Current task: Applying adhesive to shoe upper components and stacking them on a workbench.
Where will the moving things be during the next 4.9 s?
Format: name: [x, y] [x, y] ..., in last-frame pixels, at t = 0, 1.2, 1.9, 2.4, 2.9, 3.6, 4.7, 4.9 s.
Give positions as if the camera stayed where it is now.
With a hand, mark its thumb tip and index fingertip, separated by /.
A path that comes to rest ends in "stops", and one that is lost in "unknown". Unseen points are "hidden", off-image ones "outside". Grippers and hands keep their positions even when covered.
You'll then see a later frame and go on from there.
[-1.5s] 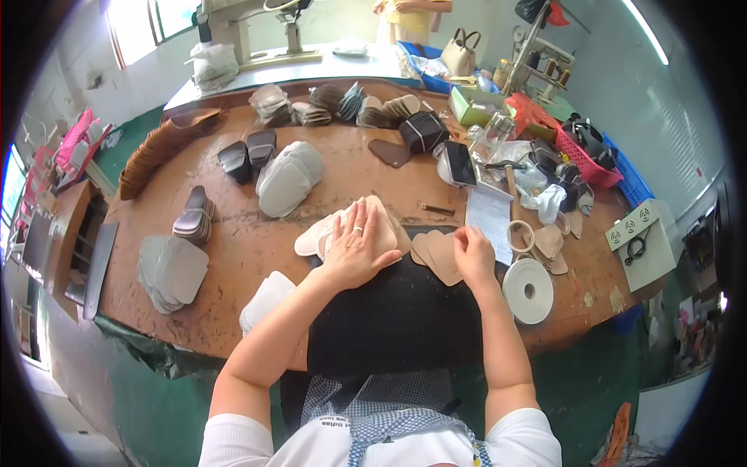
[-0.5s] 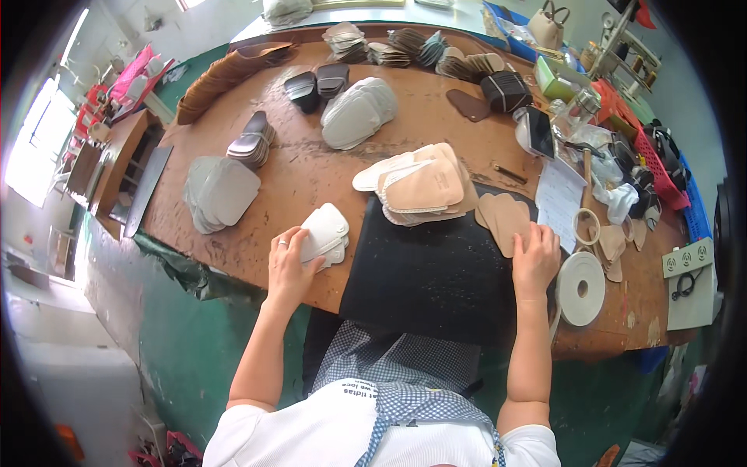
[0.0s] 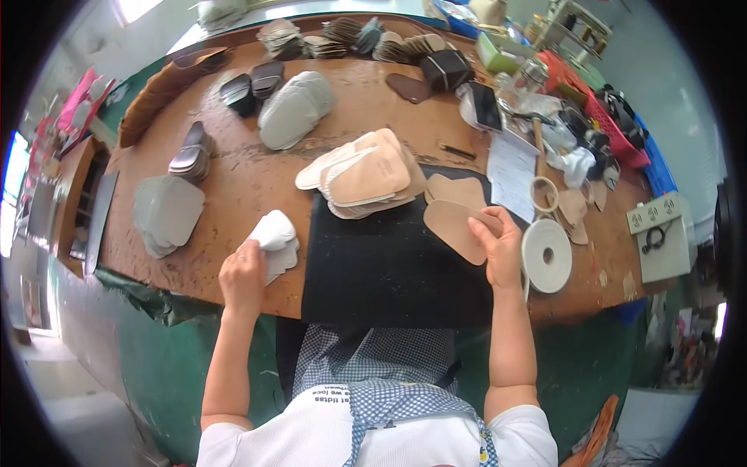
tan leather piece: [458, 230] [393, 286] [404, 285] [388, 287] [382, 276] [386, 266] [354, 177] [354, 177]
white stitched padding piece: [271, 231] [372, 267] [393, 262] [392, 261] [392, 260] [400, 251] [342, 199] [342, 199]
left hand: [260, 254]/[254, 238] [348, 320]/[358, 301] [395, 343]/[399, 274] [384, 269]/[376, 265] [385, 259]/[389, 253] [387, 252]/[389, 243] [278, 273]/[274, 248] [276, 267]/[265, 240]
right hand: [471, 221]/[476, 215] [402, 279]/[411, 267] [416, 275]/[423, 256] [396, 285]/[397, 266] [394, 282]/[393, 264] [399, 276]/[400, 269] [453, 244]/[456, 243] [445, 259]/[453, 241]

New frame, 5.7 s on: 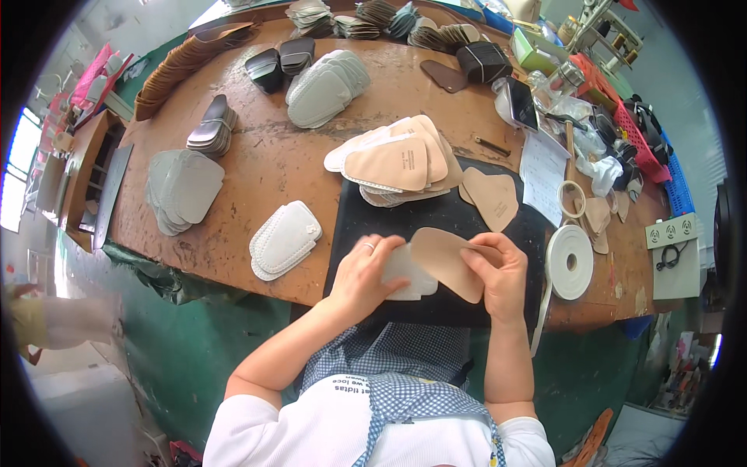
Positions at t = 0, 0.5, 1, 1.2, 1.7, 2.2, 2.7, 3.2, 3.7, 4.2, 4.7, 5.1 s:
tan leather piece: [449, 263] [399, 276] [399, 274] [402, 270] [409, 269] [396, 165] stops
white stitched padding piece: [405, 272] [376, 257] [379, 254] [382, 251] [403, 241] [381, 190] stops
tan leather piece: [493, 197] [493, 197] [493, 197] [493, 197] [493, 197] [493, 197] [488, 200] [466, 237] [479, 265] [423, 260] [396, 262] [398, 259]
white stitched padding piece: [286, 237] [286, 237] [286, 237] [286, 237] [286, 237] [290, 231] [289, 228] [281, 229] [285, 225] [375, 258] [374, 243] [377, 240]
left hand: [402, 283]/[396, 244] [355, 312]/[359, 293] [355, 314]/[364, 293] [352, 311]/[362, 292] [409, 307]/[404, 251] [293, 256]/[270, 225] [282, 252]/[267, 221] [277, 249]/[258, 216] [281, 235]/[263, 200] [364, 256]/[363, 229] [353, 297]/[359, 279] [354, 298]/[363, 276]
right hand: [464, 252]/[469, 243] [402, 263]/[406, 257] [406, 260]/[412, 252] [422, 256]/[428, 245] [423, 250]/[432, 247] [474, 174]/[486, 169] [496, 206]/[508, 197] [477, 246]/[471, 235] [494, 252]/[490, 244] [433, 248]/[438, 241] [402, 251]/[406, 244] [422, 242]/[427, 232]

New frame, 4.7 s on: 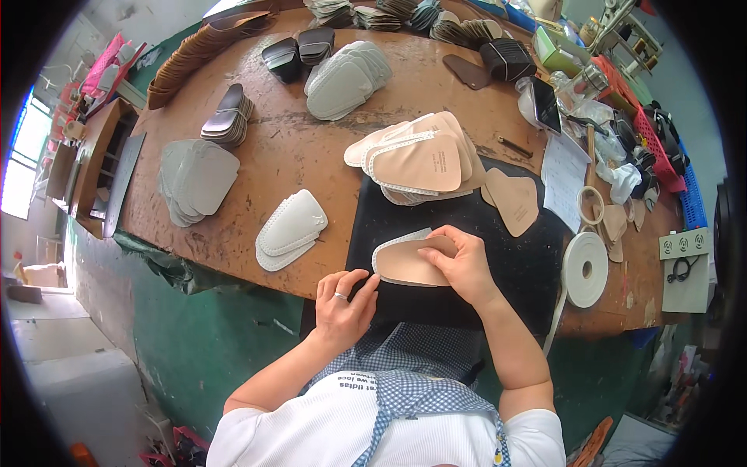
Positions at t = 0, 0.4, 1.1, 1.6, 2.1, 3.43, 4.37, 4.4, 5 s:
tan leather piece: [414, 262] [417, 258] [417, 202] [424, 159] stops
white stitched padding piece: [393, 241] [397, 238] [401, 208] [405, 185] stops
tan leather piece: [514, 200] [514, 200] [514, 200] [507, 198] [508, 201] [443, 264] [414, 267] [409, 266] [408, 273]
white stitched padding piece: [292, 224] [292, 224] [304, 213] [292, 219] [432, 264] [431, 237] [403, 282] [399, 281] [414, 252]
left hand: [369, 294]/[376, 277] [370, 296]/[380, 274] [314, 224]/[299, 197] [277, 225]/[265, 211] [408, 260]/[412, 229] [429, 298]/[433, 256] [396, 239]/[389, 238] [393, 237]/[386, 237] [403, 246]/[405, 253]
right hand: [421, 250]/[425, 243] [441, 242]/[446, 232] [455, 179]/[459, 176] [515, 199]/[529, 190] [522, 205]/[529, 199] [447, 249]/[452, 236] [418, 262]/[425, 243] [417, 263]/[424, 244] [423, 271]/[420, 257]

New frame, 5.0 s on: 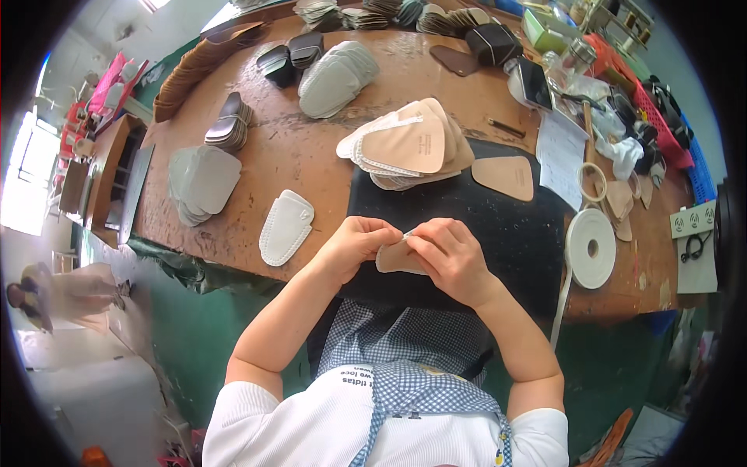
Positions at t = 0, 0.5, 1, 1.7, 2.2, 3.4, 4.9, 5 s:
tan leather piece: [400, 257] [389, 252] [404, 244] [392, 134] [392, 134] [392, 134] hidden hidden
white stitched padding piece: [406, 236] [409, 221] [427, 222] [382, 157] [382, 157] [382, 157] hidden hidden
tan leather piece: hidden hidden hidden [453, 251] [482, 228] [420, 261] [396, 135] [396, 135]
white stitched padding piece: [286, 228] [286, 228] [286, 228] [289, 216] [393, 245] [399, 238] [374, 150] [374, 150]
white stitched padding piece: hidden hidden hidden hidden [289, 223] [289, 223] [314, 194] [393, 217]
left hand: [396, 232]/[400, 239] [385, 229]/[388, 235] [406, 215]/[405, 221] [306, 234]/[293, 223] [384, 268]/[385, 253] [372, 294]/[381, 278] [297, 224]/[296, 212] [359, 241]/[362, 229]
right hand: [417, 255]/[411, 240] [403, 255]/[389, 234] [421, 253]/[419, 246] [461, 245]/[464, 236] [490, 225]/[495, 216] [447, 257]/[452, 243] [508, 174]/[521, 159] [511, 176]/[524, 160]

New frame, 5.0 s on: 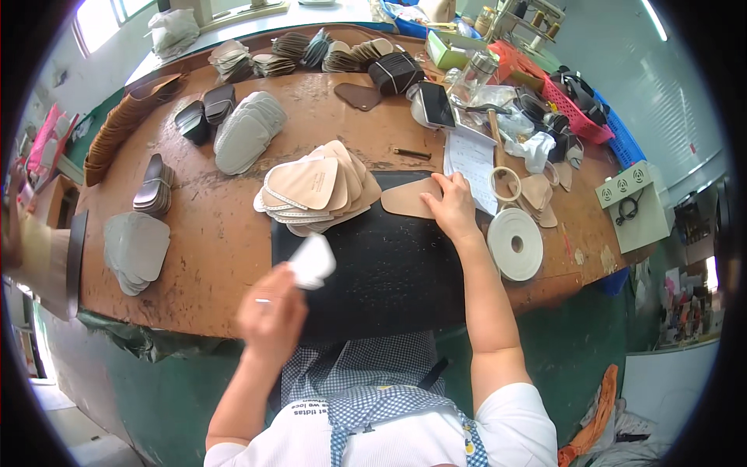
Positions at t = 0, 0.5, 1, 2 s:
tan leather piece: [412, 197] [405, 198] [402, 226] [354, 288]
white stitched padding piece: [310, 262] [355, 284] [355, 285] [330, 273]
left hand: [285, 290]/[285, 278] [342, 314]/[351, 298] [347, 318]/[355, 298] [323, 333]/[328, 315]
right hand: [421, 197]/[431, 178] [417, 197]/[426, 182] [416, 235]/[408, 226] [360, 276]/[364, 268]

